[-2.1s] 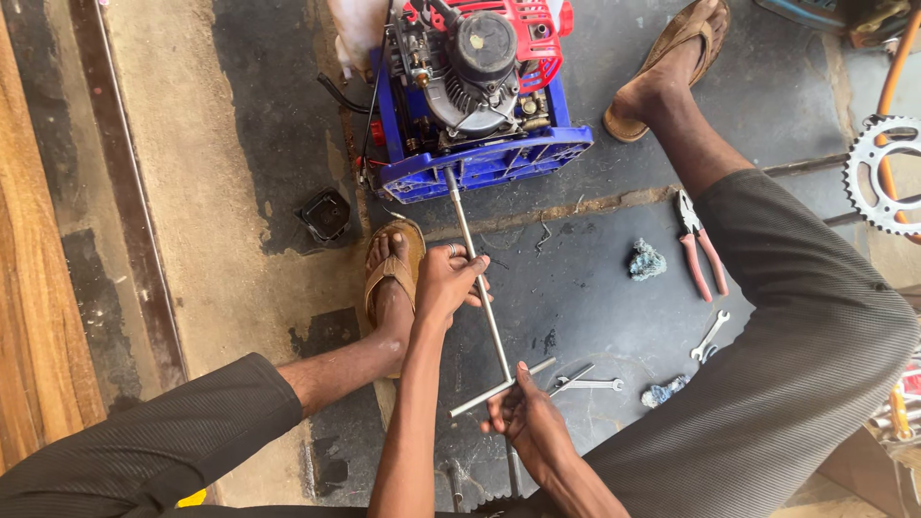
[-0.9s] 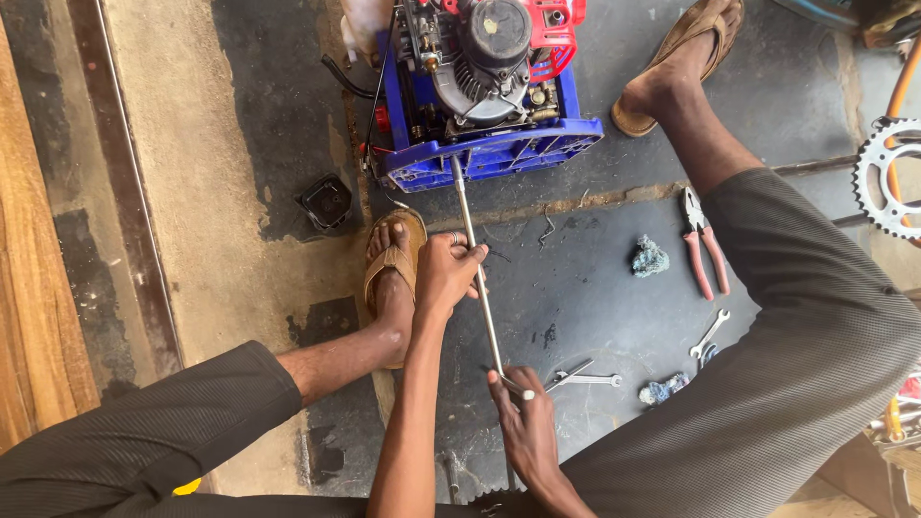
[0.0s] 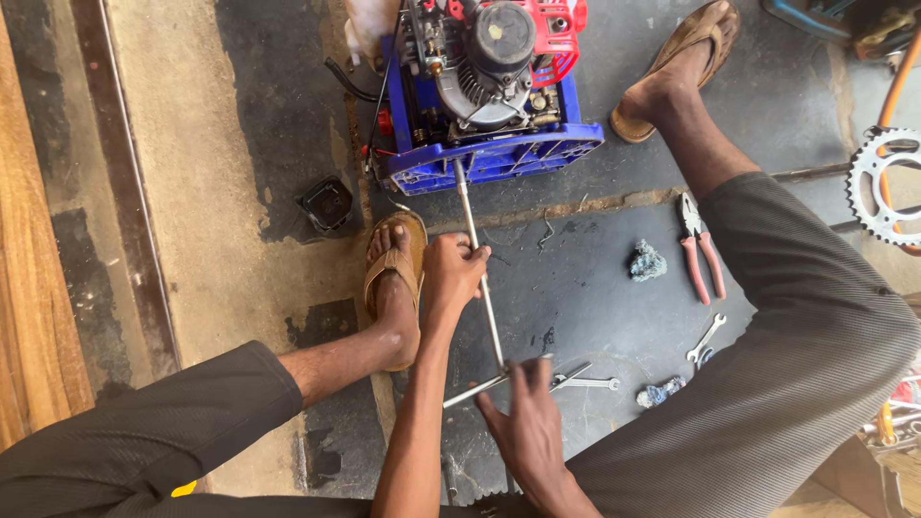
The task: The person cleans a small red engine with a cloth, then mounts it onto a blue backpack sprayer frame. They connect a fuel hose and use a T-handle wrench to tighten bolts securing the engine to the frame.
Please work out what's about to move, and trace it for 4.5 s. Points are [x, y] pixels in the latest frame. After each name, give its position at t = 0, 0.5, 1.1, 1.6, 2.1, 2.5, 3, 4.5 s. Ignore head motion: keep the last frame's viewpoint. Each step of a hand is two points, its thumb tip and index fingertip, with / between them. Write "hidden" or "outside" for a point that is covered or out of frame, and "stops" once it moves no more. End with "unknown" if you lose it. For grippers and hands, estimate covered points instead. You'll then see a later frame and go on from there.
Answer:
left hand: [488, 248]/[484, 258] [483, 251]/[477, 255] [491, 245]/[486, 252] [490, 246]/[485, 250] [485, 242]/[483, 247] [488, 243]/[483, 249] [489, 246]/[482, 249] [486, 199]/[488, 199]
right hand: [478, 393]/[511, 359] [496, 357]/[486, 372] [491, 393]/[512, 350] [493, 343]/[485, 344] [522, 345]/[491, 357] [471, 368]/[507, 326] [479, 344]/[478, 346] [495, 330]/[504, 324]

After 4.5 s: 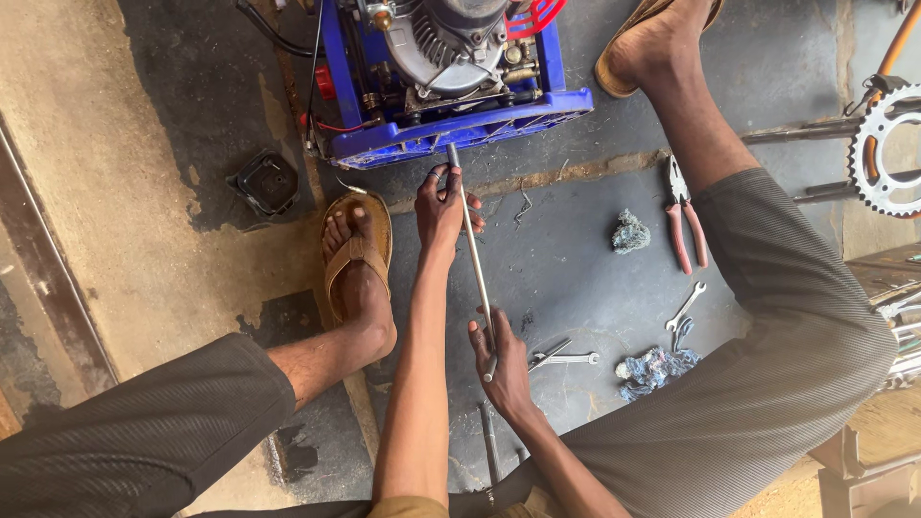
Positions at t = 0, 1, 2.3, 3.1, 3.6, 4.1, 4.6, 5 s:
silver T-handle socket wrench: [475, 259] [474, 254] [488, 257] [487, 255] [489, 253] [490, 251] [488, 248] [494, 251]
left hand: [458, 170]/[459, 167] [469, 188]/[477, 202] [483, 209]/[482, 216] [483, 204]/[481, 214] [481, 201]/[480, 211] [483, 196]/[482, 205] stops
right hand: [471, 322]/[481, 312] [504, 333]/[492, 337] [511, 349]/[513, 358] [511, 342]/[509, 341] [513, 339]/[517, 340] [512, 339]/[530, 328] [524, 338]/[523, 337] [539, 325]/[514, 340]

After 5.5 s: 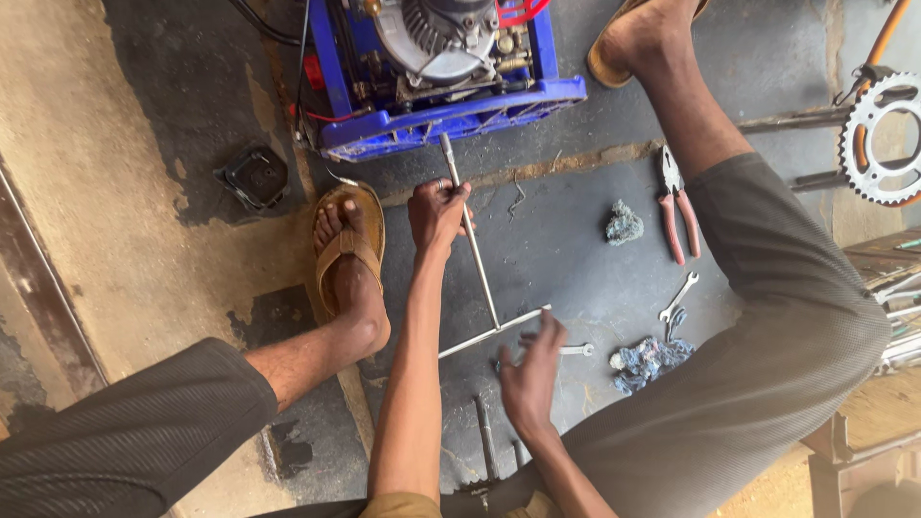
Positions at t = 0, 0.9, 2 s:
silver T-handle socket wrench: [473, 245] [470, 247] [538, 263]
left hand: [468, 185]/[468, 195] [468, 180]/[466, 190] [532, 192]/[531, 200]
right hand: [500, 346]/[533, 316] [510, 334]/[529, 322] [561, 337]/[546, 349]

